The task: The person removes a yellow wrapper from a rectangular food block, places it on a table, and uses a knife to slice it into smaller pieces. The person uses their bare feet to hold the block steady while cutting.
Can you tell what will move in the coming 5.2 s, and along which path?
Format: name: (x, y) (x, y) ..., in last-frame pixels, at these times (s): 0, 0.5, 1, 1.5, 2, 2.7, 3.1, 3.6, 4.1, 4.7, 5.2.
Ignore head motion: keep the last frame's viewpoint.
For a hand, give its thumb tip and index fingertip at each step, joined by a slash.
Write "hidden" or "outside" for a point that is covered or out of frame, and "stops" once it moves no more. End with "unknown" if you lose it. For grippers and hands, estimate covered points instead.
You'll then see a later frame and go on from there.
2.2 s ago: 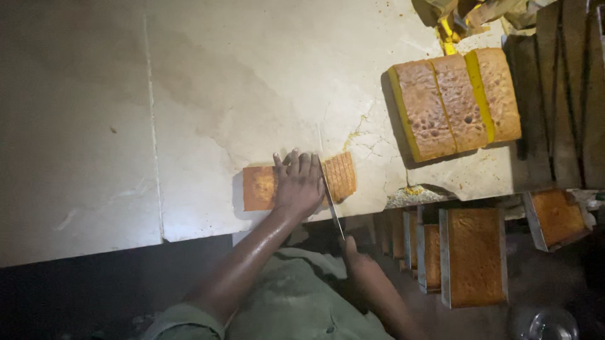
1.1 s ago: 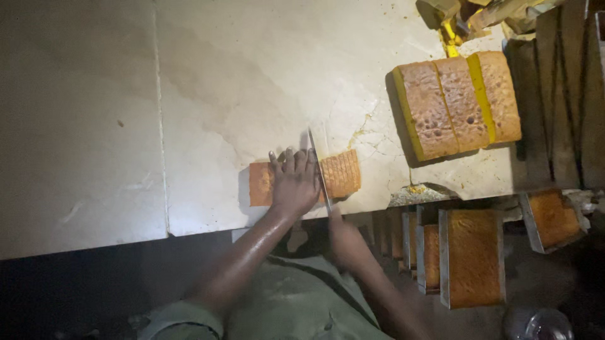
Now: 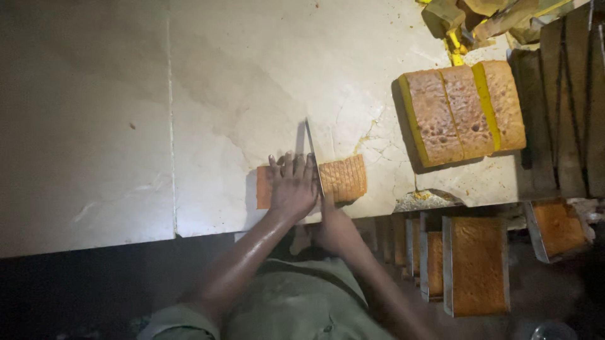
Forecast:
long knife: (316, 164) (311, 151) (314, 163) (314, 184) (314, 209) (321, 208) (307, 156) (302, 154) (306, 170) (303, 175) (304, 199)
rectangular cake block: (311, 182) (312, 182) (313, 180) (314, 180) (314, 184) (320, 180) (323, 182) stops
left hand: (315, 181)/(306, 155) (312, 179)/(304, 152) (311, 179)/(303, 152) (311, 181)/(301, 154) (305, 180)/(296, 155) (308, 181)/(299, 156) (310, 185)/(297, 156) (304, 183)/(295, 157) (302, 181)/(293, 154) stops
right hand: (319, 233)/(331, 200) (314, 218)/(326, 193) (317, 225)/(328, 194) (316, 246)/(328, 218) (311, 269)/(323, 231) (318, 268)/(328, 233) (314, 228)/(325, 196) (311, 224)/(320, 191) (311, 231)/(319, 201) (309, 237)/(318, 207) (305, 267)/(320, 232)

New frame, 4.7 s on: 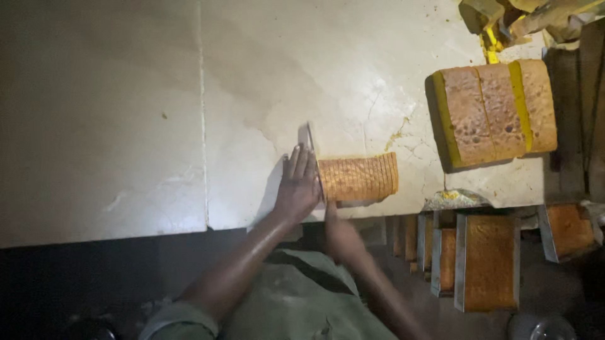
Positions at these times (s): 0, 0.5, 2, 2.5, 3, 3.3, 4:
long knife: (319, 171) (319, 195) (309, 151) (309, 178) (316, 210) (308, 148) (310, 206)
left hand: (316, 178)/(307, 151) (315, 176)/(306, 149) (307, 177)/(303, 150) (306, 177)/(297, 148) (304, 177)/(297, 148) (304, 176)/(290, 149) (299, 179)/(294, 151)
right hand: (323, 234)/(332, 203) (318, 263)/(334, 229) (311, 217)/(318, 193) (313, 234)/(319, 223) (322, 256)/(323, 244) (307, 219)/(318, 196) (321, 245)/(313, 254)

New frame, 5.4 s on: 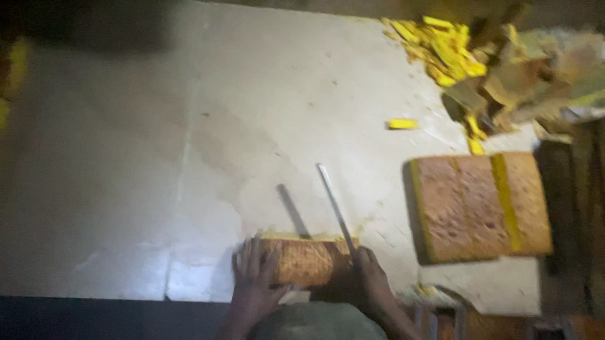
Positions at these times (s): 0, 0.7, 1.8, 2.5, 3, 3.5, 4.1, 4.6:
long knife: (337, 212) (198, 34) (410, 246) (462, 225) (359, 213) (355, 246) (354, 257) (368, 243)
rectangular cake block: (305, 262) (141, 20) hidden hidden hidden hidden hidden hidden
rectangular cake block: (441, 209) (441, 209) (441, 209) (462, 181) (326, 240) (324, 250) (322, 259) (318, 262)
left hand: (289, 284)/(281, 241) (131, 80)/(99, 52) (367, 272)/(370, 241) (434, 143)/(435, 131) (280, 236)/(262, 207) (347, 272)/(346, 221) (354, 254)/(351, 223) (352, 274)/(350, 260)
right hand: (344, 277)/(353, 255) (213, 110)/(214, 96) (410, 299)/(414, 287) (434, 259)/(439, 256) (365, 265)/(363, 256) (351, 315)/(366, 289) (360, 317)/(367, 291) (357, 312)/(371, 295)

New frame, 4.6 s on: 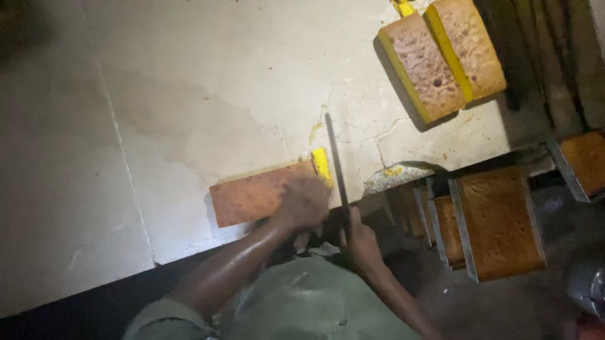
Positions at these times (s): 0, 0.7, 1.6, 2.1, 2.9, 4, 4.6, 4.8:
long knife: (337, 166) (319, 160) (266, 119) (271, 137) (280, 147) (313, 172) (365, 29) outside
rectangular cake block: (266, 194) (246, 155) (248, 147) (249, 154) (253, 139) (244, 134) (204, 61) (202, 80)
short yellow cake trimming: (321, 165) (332, 53) (332, 53) (332, 53) (332, 53) (332, 53) outside hidden
long yellow cake trimming: hidden hidden hidden (279, 125) (279, 125) (279, 125) (367, 23) hidden
left hand: (324, 199)/(320, 186) (256, 112)/(242, 93) (262, 123)/(250, 96) (261, 119)/(250, 93) (274, 167)/(264, 140) (260, 185)/(273, 170) (245, 81)/(210, 36) (237, 81)/(214, 46)
right hand: (342, 231)/(350, 213) (329, 223)/(337, 203) (276, 164)/(281, 151) (281, 182)/(287, 168) (282, 195)/(294, 178) (320, 209)/(325, 201) (398, 76)/(404, 75) (389, 68)/(393, 72)

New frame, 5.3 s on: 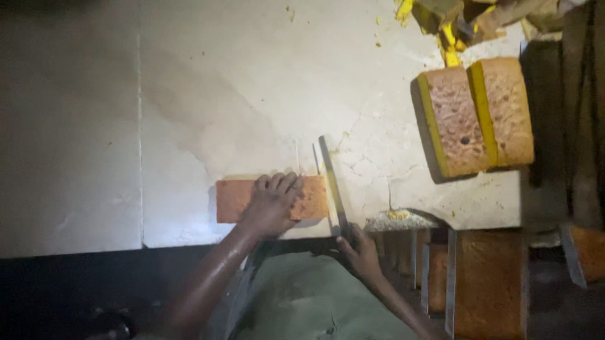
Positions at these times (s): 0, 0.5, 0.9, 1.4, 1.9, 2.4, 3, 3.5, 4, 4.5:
long knife: (334, 187) (330, 167) (343, 217) (337, 189) (330, 156) (334, 164) (333, 166) (332, 183) (338, 208) (335, 201)
rectangular cake block: (272, 198) (278, 196) (280, 197) (286, 196) (288, 196) (292, 194) (297, 193) (299, 189) (301, 189) (304, 188)
left hand: (296, 222)/(300, 174) (324, 193)/(318, 167) (330, 194)/(322, 165) (330, 193)/(324, 166) (329, 189)/(322, 158) (330, 188)/(323, 158) (329, 188)/(320, 158) (327, 185)/(318, 158) stops
right hand: (340, 237)/(341, 225) (339, 226)/(346, 204) (353, 266)/(355, 244) (340, 240)/(349, 220) (335, 223)/(344, 200) (334, 228)/(347, 201) (335, 230)/(346, 202) (338, 251)/(344, 217) (341, 270)/(350, 235) (335, 257)/(348, 231)

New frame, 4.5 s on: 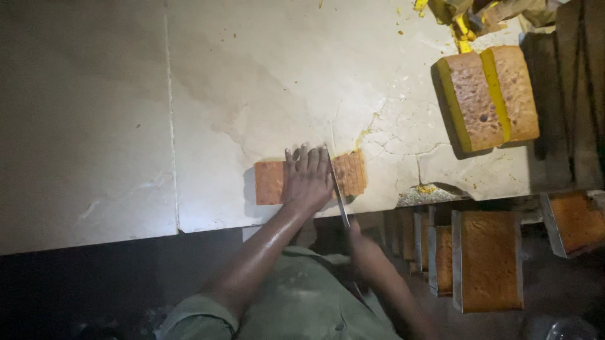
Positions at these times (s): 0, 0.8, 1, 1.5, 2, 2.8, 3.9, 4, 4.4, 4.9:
long knife: (338, 192) (332, 183) (327, 151) (328, 167) (329, 184) (324, 156) (321, 176) (320, 162) (327, 204) (318, 161)
rectangular cake block: (310, 178) (313, 177) (316, 180) (317, 177) (319, 176) (323, 181) (324, 178) (326, 180) (328, 179) (332, 176)
left hand: (328, 176)/(321, 148) (329, 174)/(319, 146) (328, 174)/(318, 146) (326, 171)/(316, 145) (325, 174)/(315, 146) (323, 176)/(315, 147) (318, 178)/(309, 152) stops
right hand: (340, 246)/(351, 221) (336, 245)/(347, 214) (327, 211)/(340, 180) (327, 228)/(343, 201) (334, 250)/(346, 211) (324, 216)/(338, 188) (329, 238)/(336, 206) (319, 223)/(331, 193) (328, 268)/(339, 228) (314, 232)/(325, 201)

